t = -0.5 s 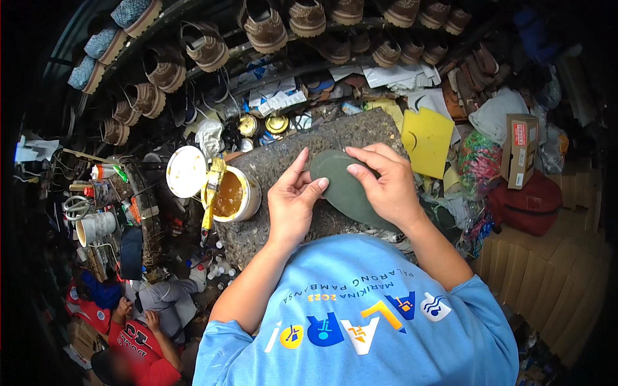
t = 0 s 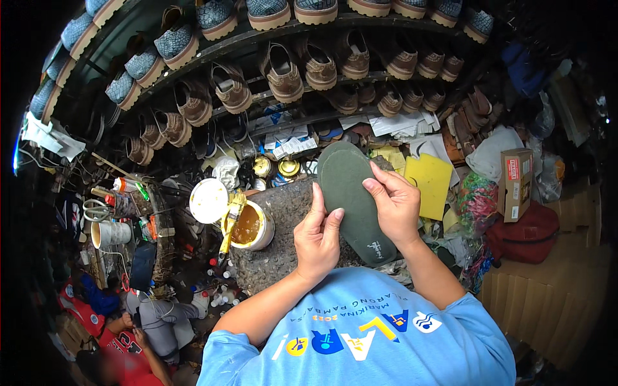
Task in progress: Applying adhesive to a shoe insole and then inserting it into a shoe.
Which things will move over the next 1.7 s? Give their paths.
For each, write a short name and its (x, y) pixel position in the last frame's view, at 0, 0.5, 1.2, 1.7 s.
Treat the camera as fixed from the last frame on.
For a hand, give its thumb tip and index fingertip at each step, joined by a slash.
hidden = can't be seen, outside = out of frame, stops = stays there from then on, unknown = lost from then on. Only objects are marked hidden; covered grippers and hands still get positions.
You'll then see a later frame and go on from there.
dark green shoe insole: (352, 201) (347, 194) (377, 188) (380, 204)
left hand: (339, 214)/(314, 183) (330, 202)/(307, 175) (260, 159)/(228, 120) unknown
right hand: (364, 183)/(369, 163) (359, 193)/(371, 160) (383, 161)/(386, 126) (370, 202)/(372, 162)

